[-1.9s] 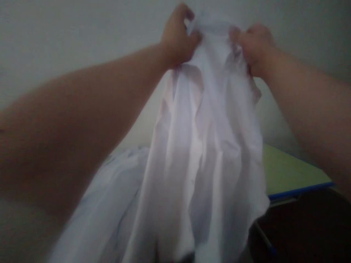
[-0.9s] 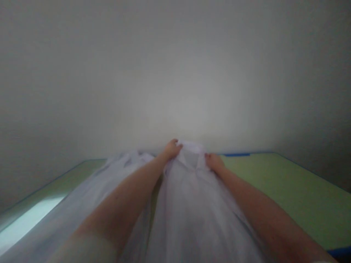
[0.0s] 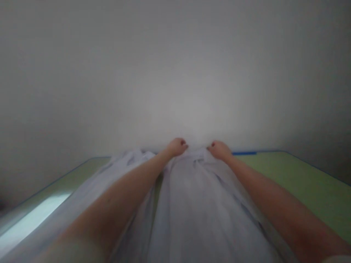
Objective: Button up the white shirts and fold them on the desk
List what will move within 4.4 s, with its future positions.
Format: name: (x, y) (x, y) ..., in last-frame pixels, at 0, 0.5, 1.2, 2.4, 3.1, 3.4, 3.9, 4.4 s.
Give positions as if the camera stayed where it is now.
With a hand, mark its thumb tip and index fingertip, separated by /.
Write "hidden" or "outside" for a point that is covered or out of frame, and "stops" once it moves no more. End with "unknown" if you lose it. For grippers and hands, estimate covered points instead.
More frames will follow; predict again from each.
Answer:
white button-up shirt: (202, 213) (198, 216) (205, 205) (207, 199) (208, 197) stops
left hand: (187, 148)/(185, 146) (191, 163)/(190, 162) (197, 157)/(197, 157) (204, 155)/(205, 154) stops
right hand: (207, 149)/(212, 148) (199, 164)/(207, 162) (213, 153)/(213, 155) (208, 155)/(206, 158) stops

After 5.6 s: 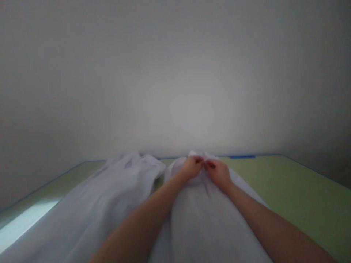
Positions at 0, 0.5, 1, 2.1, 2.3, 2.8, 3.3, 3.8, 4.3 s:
left hand: (203, 162)/(206, 164) (202, 164)/(206, 162) (202, 163)/(204, 161) (202, 169)/(204, 167) (201, 166)/(202, 166) (201, 160)/(198, 160) (200, 160)/(200, 160) (202, 163)/(201, 160) unknown

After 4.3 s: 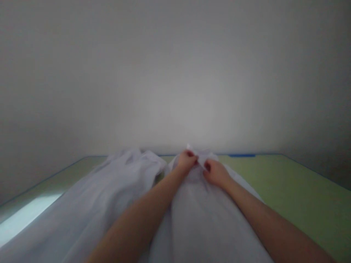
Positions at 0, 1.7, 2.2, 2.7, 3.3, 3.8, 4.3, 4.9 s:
white button-up shirt: (207, 216) (207, 214) (207, 213) (207, 212) (207, 212) (207, 210) stops
right hand: (207, 171)/(207, 170) (208, 168)/(209, 171) (210, 167)/(208, 169) (210, 166)/(209, 168) (209, 166)/(207, 168) (208, 167)/(207, 166) (209, 166)/(209, 167) (211, 164)/(212, 165)

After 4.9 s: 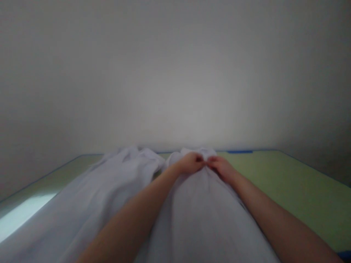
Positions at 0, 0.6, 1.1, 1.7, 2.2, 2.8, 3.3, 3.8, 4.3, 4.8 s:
white button-up shirt: (206, 212) (205, 213) (204, 209) (205, 209) (205, 211) (207, 209) (205, 206) stops
left hand: (206, 163)/(201, 168) (202, 163)/(199, 167) (193, 156)/(191, 157) (203, 181)/(201, 180) (200, 185)/(197, 188) (205, 180)/(205, 184) (206, 178)/(206, 181) (206, 175)/(205, 178) stops
right hand: (208, 165)/(209, 165) (211, 176)/(207, 169) (208, 172)/(213, 174) (211, 174)/(212, 177) (212, 174)/(213, 177) (210, 173)/(213, 178) (208, 176)/(214, 180) (209, 175)/(211, 180) stops

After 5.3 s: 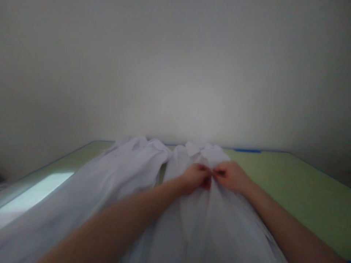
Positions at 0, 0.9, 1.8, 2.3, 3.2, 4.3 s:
white button-up shirt: (210, 208) (210, 206) (209, 205) (209, 205) (207, 204) (222, 225)
left hand: (212, 174)/(211, 176) (210, 179)/(211, 180) (209, 175)/(208, 179) (208, 175)/(209, 178) (208, 170)/(211, 171) (232, 227)/(227, 229)
right hand: (215, 175)/(217, 180) (215, 179)/(213, 180) (212, 176)/(215, 179) (215, 175)/(216, 178) (215, 181)/(216, 179) (253, 220)/(260, 231)

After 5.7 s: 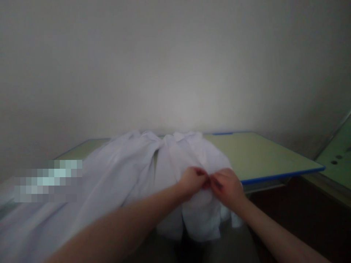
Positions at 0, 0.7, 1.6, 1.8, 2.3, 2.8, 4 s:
left hand: (208, 180)/(209, 182) (210, 177)/(209, 182) (206, 175)/(206, 180) (207, 175)/(208, 181) (208, 173)/(207, 178) (211, 165)/(207, 166) (223, 201)/(222, 203)
right hand: (212, 180)/(212, 183) (214, 181)/(210, 183) (214, 175)/(215, 180) (211, 175)/(212, 179) (212, 173)/(214, 178) (212, 189)/(218, 189) (235, 210)/(234, 213)

